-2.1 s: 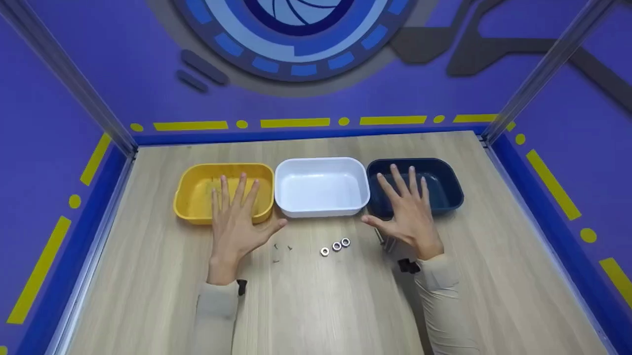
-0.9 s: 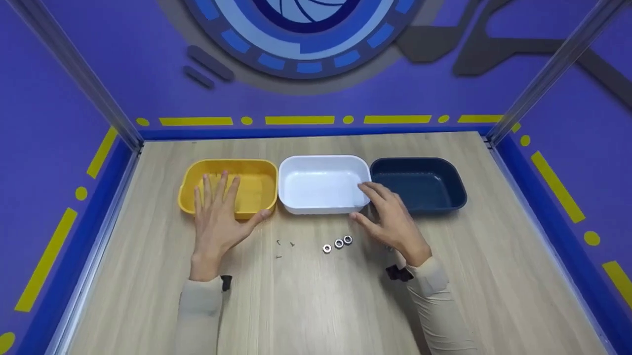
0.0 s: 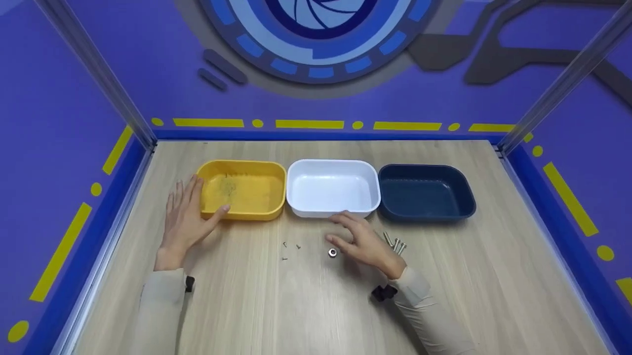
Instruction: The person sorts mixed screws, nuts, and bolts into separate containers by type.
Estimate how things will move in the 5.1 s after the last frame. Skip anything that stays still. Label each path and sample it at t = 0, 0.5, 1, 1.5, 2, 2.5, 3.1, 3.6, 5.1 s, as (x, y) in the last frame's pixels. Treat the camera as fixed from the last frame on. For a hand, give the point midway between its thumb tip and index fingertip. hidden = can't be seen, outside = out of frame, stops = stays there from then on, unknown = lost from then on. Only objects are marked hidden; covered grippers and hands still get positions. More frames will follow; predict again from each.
right hand: (330, 232) (316, 240) (306, 248) (301, 250) (300, 252) (300, 250) (294, 246) (280, 227) (242, 177)

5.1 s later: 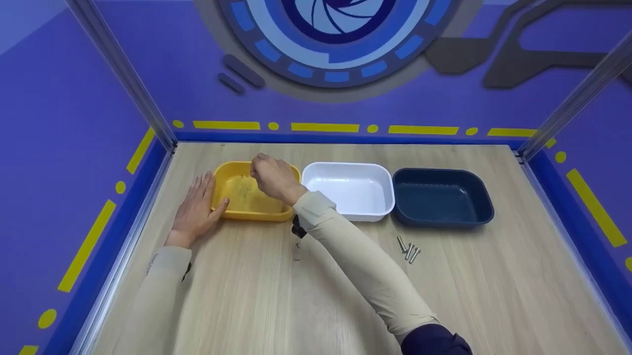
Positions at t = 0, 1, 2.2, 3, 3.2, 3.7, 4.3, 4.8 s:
right hand: (258, 178) (255, 172) (275, 187) (290, 223) (292, 231) (297, 254) (299, 264) (298, 265)

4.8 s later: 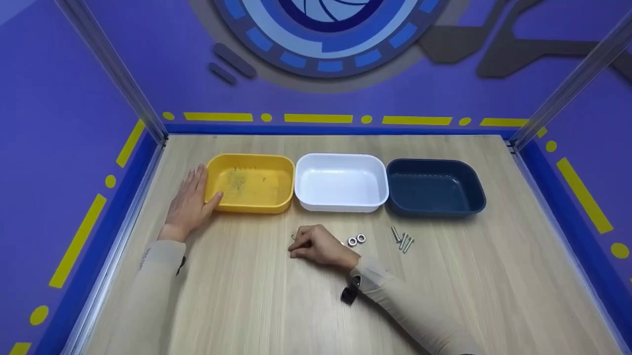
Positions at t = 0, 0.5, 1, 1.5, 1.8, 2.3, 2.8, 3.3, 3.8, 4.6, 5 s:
small screw: (290, 251) (289, 252) hidden hidden hidden hidden hidden hidden hidden (263, 191) (263, 191)
right hand: (293, 257) (292, 256) (292, 256) (288, 243) (280, 229) (266, 209) (257, 188) (257, 168) (254, 166) (257, 164) (260, 169)

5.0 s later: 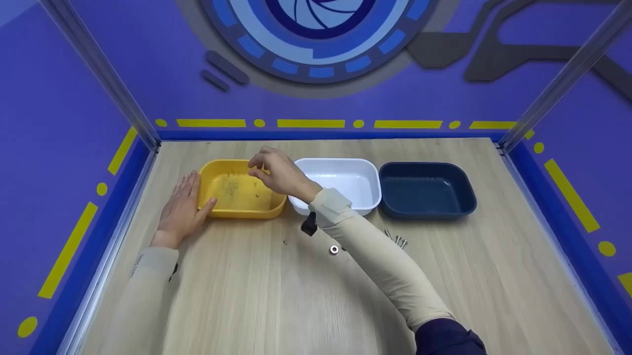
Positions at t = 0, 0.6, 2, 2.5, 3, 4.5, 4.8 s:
small screw: (285, 242) (285, 242) hidden (284, 241) (282, 242) (270, 228) (266, 217)
right hand: (253, 175) (264, 186) (284, 235) (287, 243) (287, 245) (274, 232) (269, 220)

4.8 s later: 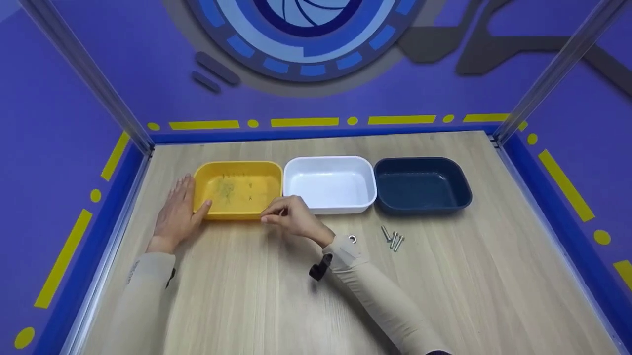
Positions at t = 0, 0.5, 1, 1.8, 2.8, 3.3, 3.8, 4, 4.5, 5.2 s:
small screw: (262, 218) (247, 191) (233, 173) (246, 189) stops
right hand: (265, 221) (251, 196) (238, 176) (235, 170) (261, 176) (282, 183) (311, 191) (320, 197) (342, 217) (353, 236)

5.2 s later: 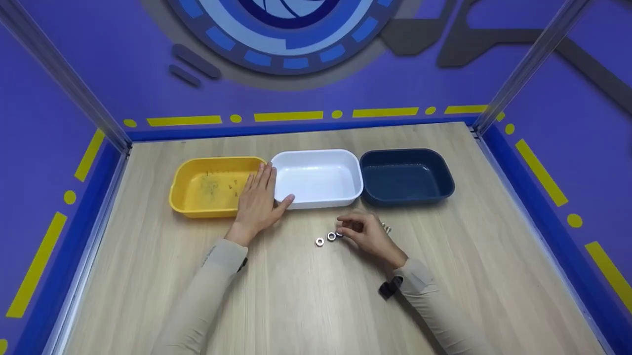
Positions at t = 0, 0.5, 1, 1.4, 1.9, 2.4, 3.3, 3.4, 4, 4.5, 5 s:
silver hex nut: (340, 233) (340, 231) (340, 231) (340, 230) (339, 229) (332, 221) (321, 195) (320, 190) (315, 176) (312, 165) (311, 160)
right hand: (340, 229) (341, 234) (340, 237) (339, 237) (339, 235) (334, 227) (322, 201) (322, 197) (317, 183) (313, 172) (313, 167)

